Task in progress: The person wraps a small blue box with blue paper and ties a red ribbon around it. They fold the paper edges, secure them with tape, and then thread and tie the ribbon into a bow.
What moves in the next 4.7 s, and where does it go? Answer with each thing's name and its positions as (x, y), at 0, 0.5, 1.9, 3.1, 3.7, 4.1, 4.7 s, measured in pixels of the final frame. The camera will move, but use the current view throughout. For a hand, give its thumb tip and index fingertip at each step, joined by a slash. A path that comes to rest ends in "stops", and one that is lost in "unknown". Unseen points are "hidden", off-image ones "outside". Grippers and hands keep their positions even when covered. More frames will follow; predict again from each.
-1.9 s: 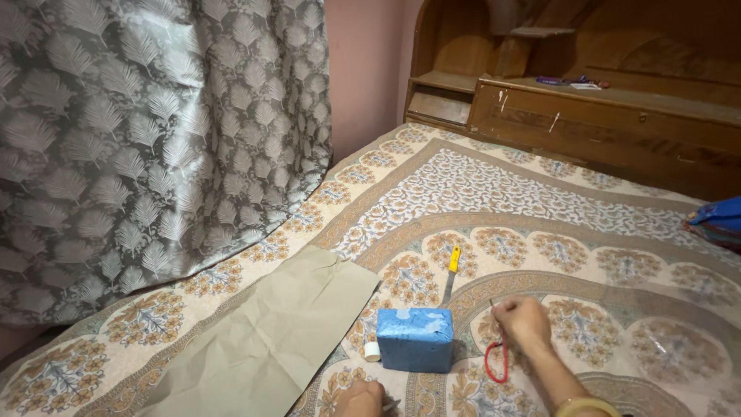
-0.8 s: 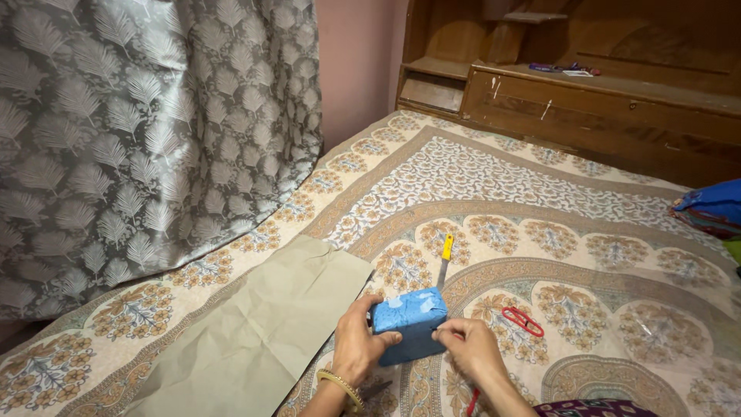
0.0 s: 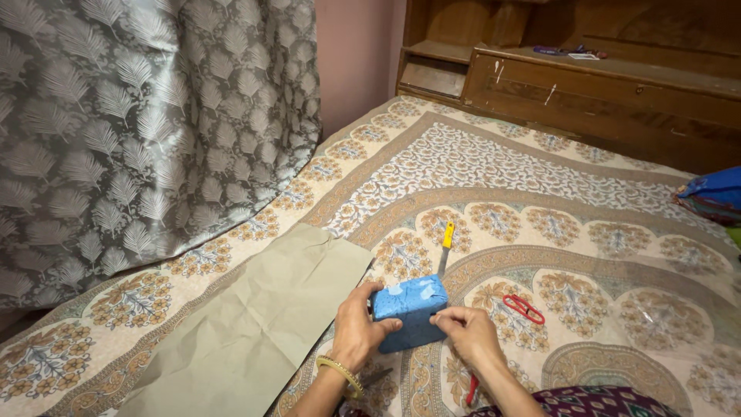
blue wrapped box: (410, 313) (390, 299) (382, 291) stops
red cord ribbon: (471, 388) (463, 382) (450, 365) hidden hidden (478, 367) (414, 294)
left hand: (398, 326)/(379, 287) (385, 312)/(364, 279) (381, 304)/(357, 276) (382, 304)/(355, 277) (380, 305)/(355, 276) (381, 306)/(355, 277) (375, 314)/(344, 278)
right hand: (438, 321)/(435, 321) (418, 303)/(419, 301) (407, 292)/(407, 294) (404, 296)/(405, 294) (406, 294)/(408, 290) (405, 291)/(413, 284) (413, 298)/(415, 287)

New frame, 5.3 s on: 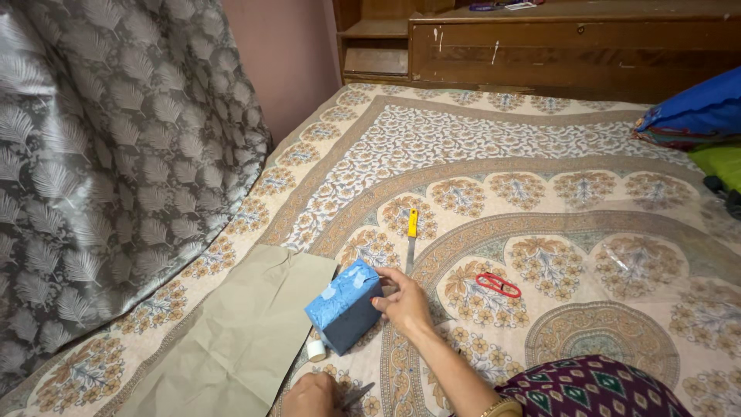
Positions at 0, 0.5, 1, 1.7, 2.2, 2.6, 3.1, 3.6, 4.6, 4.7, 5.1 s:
blue wrapped box: (345, 306) (343, 298) (343, 299) (341, 300) (352, 309) (360, 303) (349, 316) (366, 312) stops
red cord ribbon: hidden hidden (404, 344) (401, 342) (416, 357) (432, 364) (402, 284) (414, 253) (341, 361) stops
black-handled scissors: (351, 398) (361, 348) (375, 353) (399, 364) (358, 392) (311, 416) stops
left hand: (333, 401)/(328, 389) (357, 339)/(354, 337) (366, 334)/(364, 334) (377, 319)/(372, 325) (340, 390)/(339, 379) (359, 331)/(331, 287) (339, 327)/(317, 309) (344, 322)/(342, 313) (328, 327)/(335, 304) stops
right hand: (373, 303)/(376, 269) (373, 304)/(373, 271) (372, 305)/(373, 272) (374, 312)/(370, 276) (383, 318)/(387, 295) (399, 312)/(398, 298) (412, 276)/(405, 270) (440, 239)/(426, 235) (387, 302)/(386, 257) (382, 302)/(385, 256) (379, 299)/(387, 253)

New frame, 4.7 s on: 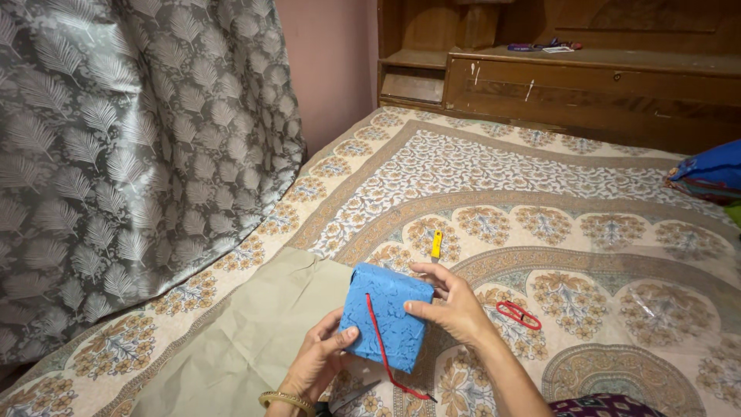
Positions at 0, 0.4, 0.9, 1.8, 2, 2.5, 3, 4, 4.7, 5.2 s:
left hand: (354, 328)/(361, 311) (358, 328)/(363, 309) (352, 324)/(360, 310) (368, 330)/(361, 304) (361, 327)/(356, 305) (363, 312)/(354, 299) (358, 328)/(355, 299) (356, 317)/(352, 297) (360, 322)/(355, 300) (348, 315)/(349, 303)
right hand: (406, 310)/(411, 268) (404, 307)/(413, 265) (408, 313)/(415, 261) (403, 307)/(423, 265) (410, 308)/(422, 263) (397, 317)/(406, 290) (406, 313)/(409, 293) (404, 306)/(408, 292) (401, 300)/(405, 289) (409, 309)/(408, 285)

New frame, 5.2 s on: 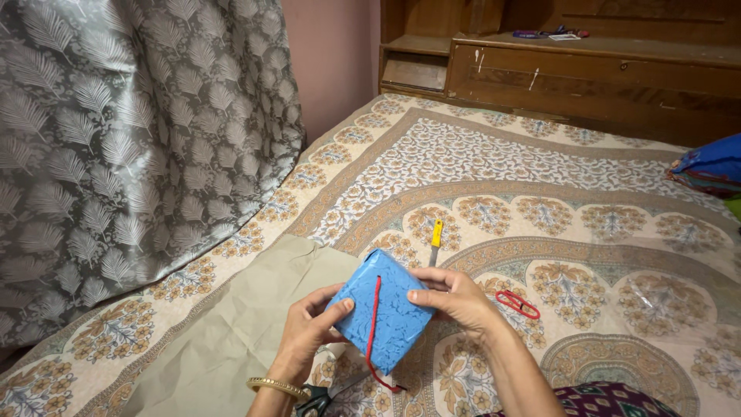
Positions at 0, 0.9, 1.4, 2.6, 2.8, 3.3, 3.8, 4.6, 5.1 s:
blue wrapped box: (381, 309) (377, 306) (380, 307) (384, 302) (383, 301) (388, 290) (393, 289) (400, 313) (399, 313)
black-handled scissors: (324, 396) (324, 396) (324, 396) (324, 396) (324, 396) (324, 396) (324, 396) outside (363, 405)
left hand: (348, 303)/(349, 291) (343, 297)/(345, 288) (347, 300)/(346, 287) (352, 303)/(347, 285) (350, 301)/(347, 285) (353, 298)/(349, 281) (348, 303)/(354, 293) (354, 392)/(346, 387) (388, 345)/(394, 340)
right hand: (410, 297)/(408, 274) (409, 302)/(411, 255) (411, 306)/(412, 252) (419, 303)/(427, 233) (417, 303)/(430, 233) (414, 285)/(457, 224) (419, 280)/(459, 234) (409, 310)/(449, 252) (412, 315)/(440, 248)

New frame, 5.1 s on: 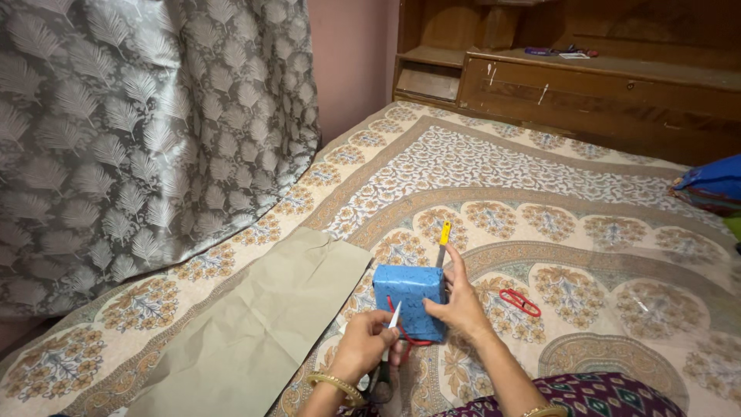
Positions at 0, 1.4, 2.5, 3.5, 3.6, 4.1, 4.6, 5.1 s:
black-handled scissors: (386, 353) (402, 362) (402, 354) hidden hidden (412, 362) (406, 349) (408, 354)
left hand: (397, 330)/(402, 326) (416, 321)/(419, 330) (419, 320)/(419, 327) (420, 320)/(415, 325) (421, 322)/(414, 323) (417, 317)/(413, 326) stops
right hand: (421, 304)/(449, 243) (424, 308)/(427, 262) (423, 309)/(425, 265) stops

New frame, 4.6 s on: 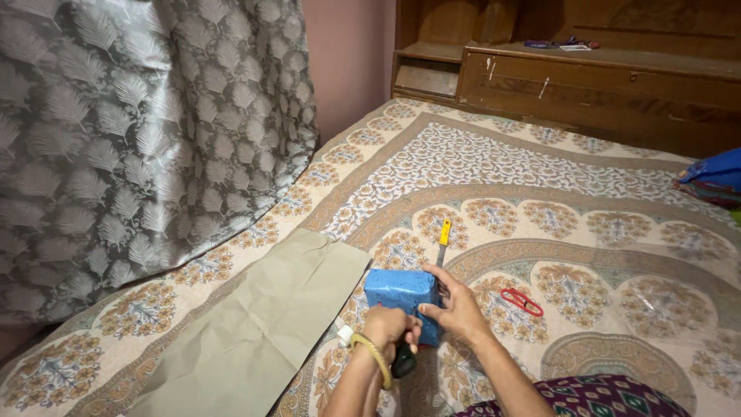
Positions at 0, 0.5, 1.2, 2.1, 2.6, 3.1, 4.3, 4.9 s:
black-handled scissors: (404, 353) (406, 359) (402, 371) (401, 353) hidden hidden hidden (399, 369)
left hand: (415, 318)/(419, 322) (414, 316)/(415, 324) (408, 321)/(412, 333) (410, 316)/(418, 320) (413, 318)/(406, 323) stops

